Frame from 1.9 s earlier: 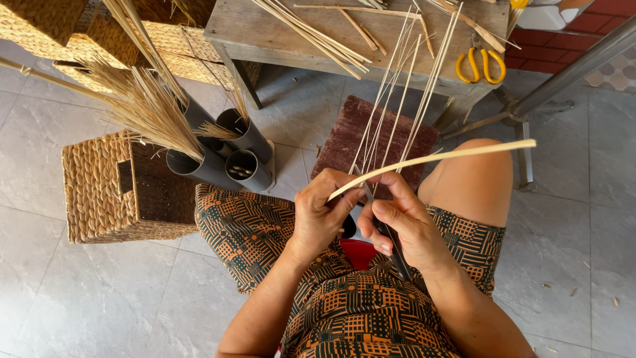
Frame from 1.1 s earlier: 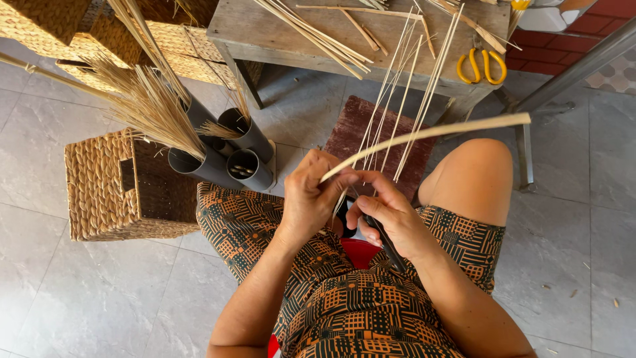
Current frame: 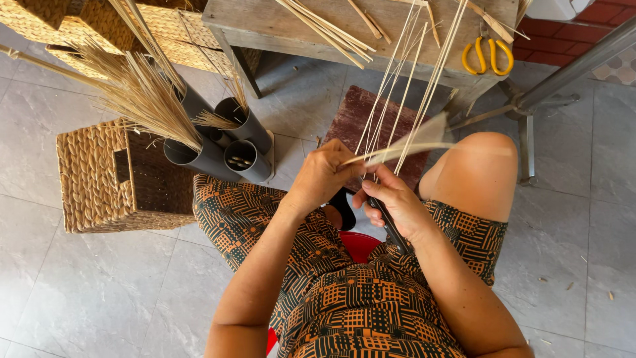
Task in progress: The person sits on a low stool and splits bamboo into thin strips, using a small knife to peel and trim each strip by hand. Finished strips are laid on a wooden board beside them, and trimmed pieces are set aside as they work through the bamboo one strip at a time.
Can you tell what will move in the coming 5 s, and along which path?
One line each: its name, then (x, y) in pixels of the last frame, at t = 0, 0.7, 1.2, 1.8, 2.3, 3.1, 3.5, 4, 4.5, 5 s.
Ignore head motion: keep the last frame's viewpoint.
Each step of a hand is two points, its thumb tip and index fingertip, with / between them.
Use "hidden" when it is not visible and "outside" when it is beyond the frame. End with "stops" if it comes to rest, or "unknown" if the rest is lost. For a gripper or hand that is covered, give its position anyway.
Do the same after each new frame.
small black-handled knife: (383, 214) (379, 213) (369, 224) (389, 192) (440, 166) hidden hidden (402, 138) (401, 128) (399, 115)
long curved bamboo strip: (388, 153) (376, 145) (319, 93) (294, 118) (291, 118) (302, 118) (294, 137) (285, 145) (295, 146) (326, 106)
thin bamboo slivers: (414, 128) (428, 135) (333, 123) (317, 118) (324, 138) (327, 142) (320, 155) (395, 102) (393, 97) (390, 96)
left hand: (361, 171)/(364, 160) (364, 163)/(366, 158) (336, 104)/(339, 102) (323, 118)/(330, 118) (311, 116)/(321, 116) (323, 129)/(331, 131) (307, 128)/(315, 131) (284, 142)/(293, 133) (298, 147)/(304, 137) (338, 144)/(336, 130)
right hand: (367, 180)/(358, 170) (364, 184)/(354, 165) (349, 206)/(342, 199) (374, 166)/(368, 161) (431, 147)/(431, 153) (455, 169)/(452, 161) (354, 184)/(356, 180) (392, 109)/(395, 99) (383, 95)/(399, 74) (388, 96)/(381, 93)

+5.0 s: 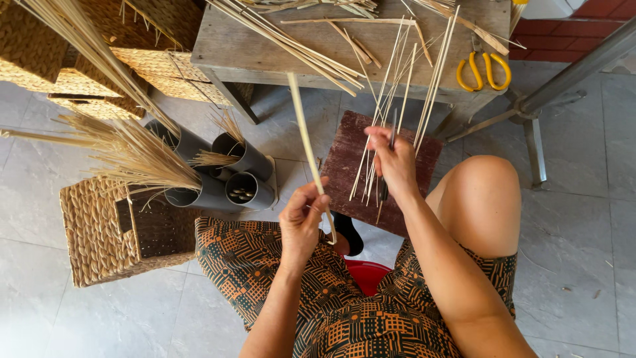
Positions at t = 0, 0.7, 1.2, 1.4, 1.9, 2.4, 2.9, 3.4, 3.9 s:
small black-handled knife: (389, 154) (498, 175) (529, 183) (492, 184) (439, 240) (365, 317) (371, 316) (370, 317) (371, 309)
long curved bamboo strip: (311, 159) (475, 152) (486, 164) (415, 176) (209, 249) (330, 275) (339, 272) (339, 272) (346, 273)
left hand: (328, 196)/(324, 181) (359, 237)/(362, 237) (321, 231)/(326, 226) (270, 213)/(271, 209) (109, 343)/(110, 332) (336, 278)/(329, 273) (345, 276)/(339, 267) (343, 277)/(339, 266) (347, 280)/(344, 269)
right hand: (375, 138)/(368, 133) (476, 150)/(478, 144) (516, 152)/(517, 148) (485, 155)/(483, 152) (358, 256)/(335, 252) (363, 299)/(339, 255) (368, 297)/(346, 258) (367, 296)/(347, 260) (368, 289)/(352, 265)

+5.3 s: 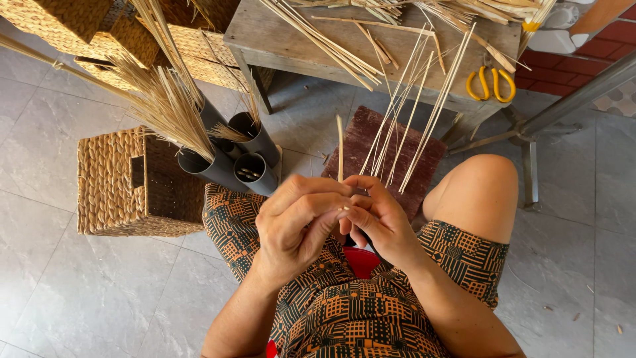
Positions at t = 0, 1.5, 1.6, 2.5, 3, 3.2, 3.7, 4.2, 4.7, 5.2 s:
small black-handled knife: (372, 239) (404, 171) (413, 164) (482, 119) (476, 126) (480, 122) (478, 114) (483, 108) (481, 114) (489, 130)
long curved bamboo strip: (342, 179) (375, 193) (374, 201) (346, 172) (383, 113) (388, 114) (393, 112) (397, 109) (391, 111) (391, 111)
straight narrow bamboo strip: (409, 123) (409, 123) (409, 123) (409, 123) (409, 123) (409, 123) (409, 123) (409, 123) (415, 134) (406, 154)
left hand: (346, 209)/(343, 198) (372, 205)/(378, 216) (372, 214)/(375, 225) (357, 177)/(358, 183) (390, 114)/(381, 118) (401, 109)/(391, 113) (420, 113)/(396, 97) (409, 106)/(394, 86) (417, 139)/(414, 133) (403, 165)/(404, 162)
right hand: (351, 210)/(342, 188) (395, 169)/(419, 133) (405, 163)/(429, 128) (485, 96)/(479, 85) (481, 98)/(470, 95) (484, 95)/(473, 93) (480, 90)/(467, 88) (485, 84)/(471, 82) (483, 89)/(470, 87) (500, 97)/(486, 92)

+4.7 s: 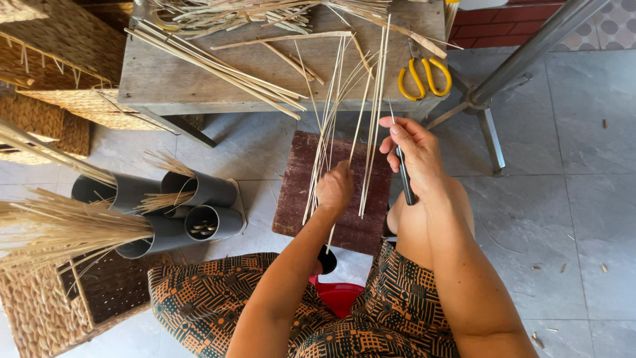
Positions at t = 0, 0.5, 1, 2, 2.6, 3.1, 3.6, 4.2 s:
small black-handled knife: (400, 153) (412, 173) (364, 254) outside outside outside outside outside
straight narrow bamboo strip: (351, 159) (340, 199) (340, 253) outside outside outside outside outside
left hand: (352, 169)/(348, 161) (336, 219)/(338, 213) (317, 286)/(319, 267) outside outside outside outside outside
right hand: (395, 126)/(383, 122) (413, 138)/(398, 130) (344, 251)/(335, 250) outside outside outside outside outside/(294, 353)

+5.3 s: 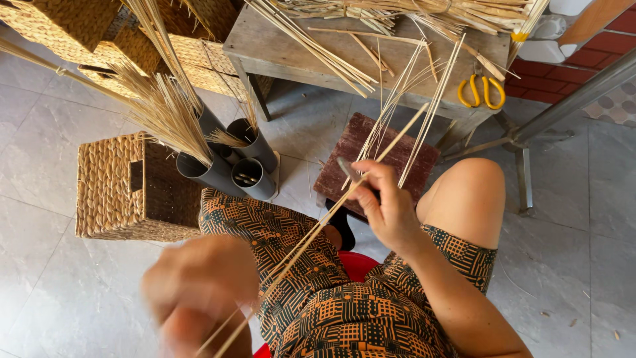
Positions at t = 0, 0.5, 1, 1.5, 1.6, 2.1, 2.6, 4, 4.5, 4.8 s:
small black-handled knife: (370, 189) (394, 180) (472, 149) (394, 194) (396, 192) (424, 119) (395, 115) (373, 227) (367, 245) (365, 245)
straight narrow bamboo strip: (320, 227) (371, 193) (363, 223) (366, 194) (368, 189) (345, 161) (324, 138) (341, 200) stops
thin pale bamboo strip: hidden hidden hidden hidden hidden (407, 123) (386, 118) (372, 128) stops
left hand: (191, 307)/(228, 316) (353, 225)/(366, 237) (343, 246)/(354, 263) (369, 204)/(378, 210) (365, 198)/(376, 199) (340, 181)/(342, 172) (326, 164)/(328, 159) (339, 205)/(340, 191) (345, 213)/(343, 197) (345, 215)/(342, 198)
right hand: (355, 189)/(361, 166) (383, 176)/(416, 133) (474, 130)/(509, 98) (376, 173)/(374, 179) (378, 170)/(377, 177) (408, 109)/(404, 113) (378, 108)/(378, 105) (371, 214)/(358, 188) (367, 226)/(351, 200) (365, 227)/(350, 201)

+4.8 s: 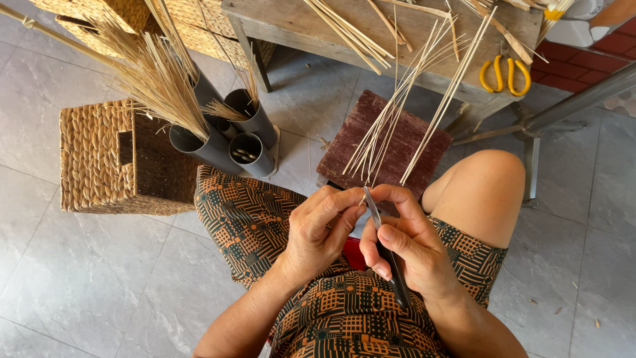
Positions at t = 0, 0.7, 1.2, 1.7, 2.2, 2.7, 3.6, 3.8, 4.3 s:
small black-handled knife: (386, 246) (381, 249) (380, 254) (381, 250) (387, 248) (378, 255) (400, 163) (412, 156) hidden
straight narrow bamboo strip: (363, 198) (360, 199) (362, 202) (361, 203) (367, 206) (353, 209) (403, 187) (375, 185) (396, 130)
left hand: (363, 210)/(362, 191) (360, 208)/(359, 193) (362, 209)/(361, 196) (364, 213)/(363, 198) (362, 215)/(361, 204) (352, 221)/(344, 199) (354, 340)/(370, 339) (294, 269)/(291, 259) (174, 146)/(169, 139)
right hand: (387, 226)/(370, 194) (383, 231)/(366, 197) (378, 233)/(365, 201) (381, 229)/(367, 203) (388, 224)/(376, 203) (367, 226)/(359, 205) (393, 161)/(394, 141) (403, 159)/(399, 138) (383, 169)/(377, 176)

